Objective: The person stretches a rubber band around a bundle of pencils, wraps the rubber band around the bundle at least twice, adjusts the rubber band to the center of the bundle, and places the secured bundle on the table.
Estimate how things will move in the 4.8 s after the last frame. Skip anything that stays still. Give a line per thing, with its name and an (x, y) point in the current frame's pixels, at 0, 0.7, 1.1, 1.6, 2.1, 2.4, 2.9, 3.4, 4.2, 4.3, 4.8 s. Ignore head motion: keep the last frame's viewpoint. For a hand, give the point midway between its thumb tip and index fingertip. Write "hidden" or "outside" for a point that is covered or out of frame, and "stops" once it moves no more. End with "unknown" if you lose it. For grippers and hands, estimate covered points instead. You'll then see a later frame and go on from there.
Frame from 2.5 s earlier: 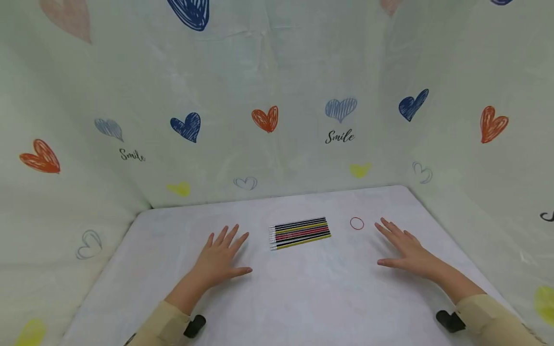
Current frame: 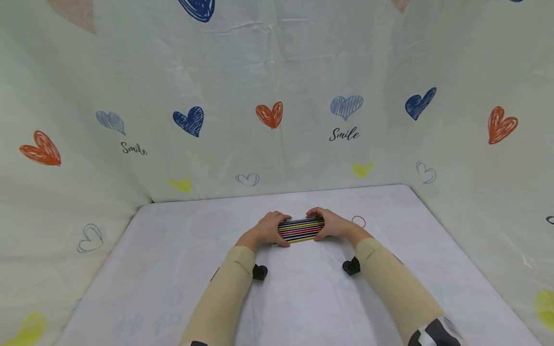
bundle of striped pencils: (300, 230) (300, 233) (300, 233) (299, 235) (299, 237) (299, 239) (300, 244) (304, 250) (304, 264) (304, 264) (302, 269)
left hand: (289, 233) (290, 236) (289, 237) (289, 239) (289, 242) (288, 243) (286, 250) (286, 256) (285, 271) (285, 273) (282, 276)
right hand: (307, 228) (306, 232) (305, 234) (307, 238) (307, 240) (308, 242) (309, 248) (315, 253) (317, 270) (317, 271) (317, 277)

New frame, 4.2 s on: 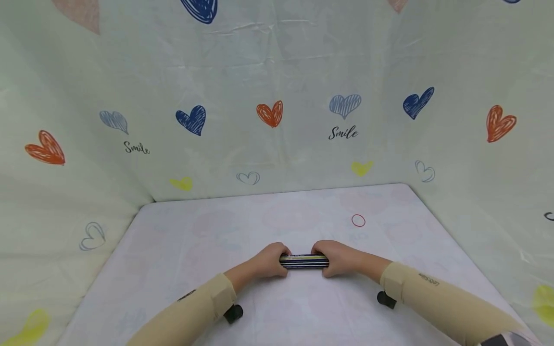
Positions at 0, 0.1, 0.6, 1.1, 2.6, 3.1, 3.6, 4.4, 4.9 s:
bundle of striped pencils: (304, 261) (304, 261) (302, 266) (298, 242) (298, 227) (298, 226) (300, 228) (302, 231) (297, 228)
left hand: (285, 268) (285, 270) (282, 273) (282, 255) (275, 241) (275, 241) (279, 244) stops
right hand: (317, 267) (317, 268) (316, 273) (313, 250) (306, 232) (309, 221) (309, 220) (310, 224) (312, 224)

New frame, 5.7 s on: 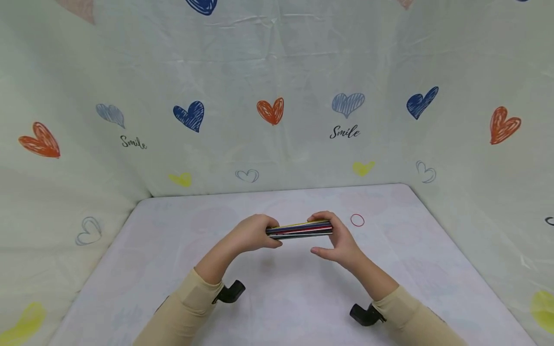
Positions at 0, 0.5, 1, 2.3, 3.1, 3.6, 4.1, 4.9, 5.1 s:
bundle of striped pencils: (296, 230) (285, 229) (281, 232) (279, 235) (285, 237) (285, 239) (284, 239) (287, 238) (291, 239)
red rubber band: (357, 220) (357, 220) (357, 220) (358, 218) (358, 228) (348, 229) (345, 233) (323, 236) (321, 238)
left hand: (276, 245) (268, 246) (265, 248) (262, 252) (268, 255) stops
right hand: (311, 234) (327, 232) (347, 222) (359, 226) (355, 226) (346, 227) (340, 229) (314, 237) (310, 240)

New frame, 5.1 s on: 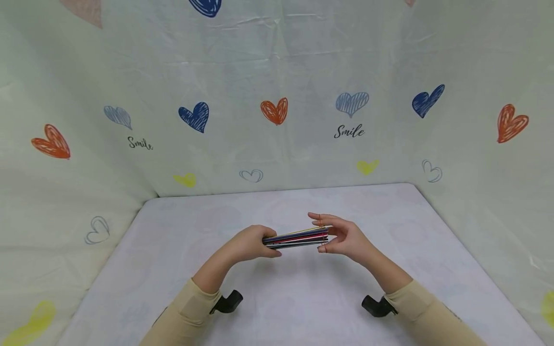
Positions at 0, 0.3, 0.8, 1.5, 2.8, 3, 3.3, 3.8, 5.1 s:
bundle of striped pencils: (294, 238) (297, 239) (297, 234) (290, 215) (291, 204) (289, 212) (289, 222) (289, 230) (292, 246)
red rubber band: (324, 237) (323, 239) (319, 236) (312, 229) (316, 200) (318, 207) (320, 213) (318, 224) (313, 244)
left hand: (275, 256) (276, 256) (279, 251) (276, 237) (282, 226) (279, 231) (274, 239) (270, 242) (270, 256)
right hand: (314, 240) (313, 242) (311, 243) (307, 249) (323, 198) (322, 203) (319, 211) (316, 221) (314, 250)

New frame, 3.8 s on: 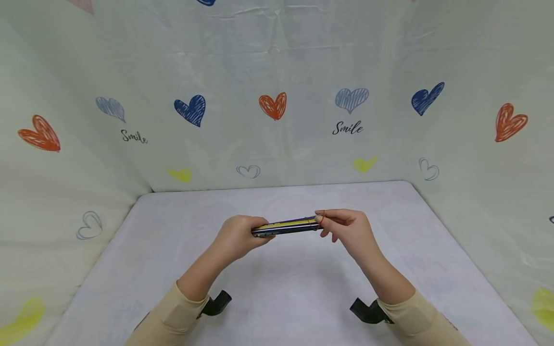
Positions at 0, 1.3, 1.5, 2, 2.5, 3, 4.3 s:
bundle of striped pencils: (287, 227) (290, 243) (289, 244) (292, 247) stops
red rubber band: (317, 222) (312, 242) (310, 243) (308, 246) stops
left hand: (267, 239) (267, 253) (265, 253) (267, 255) (269, 263) stops
right hand: (314, 218) (313, 248) (310, 249) (304, 251) (303, 251) (303, 248) (300, 253)

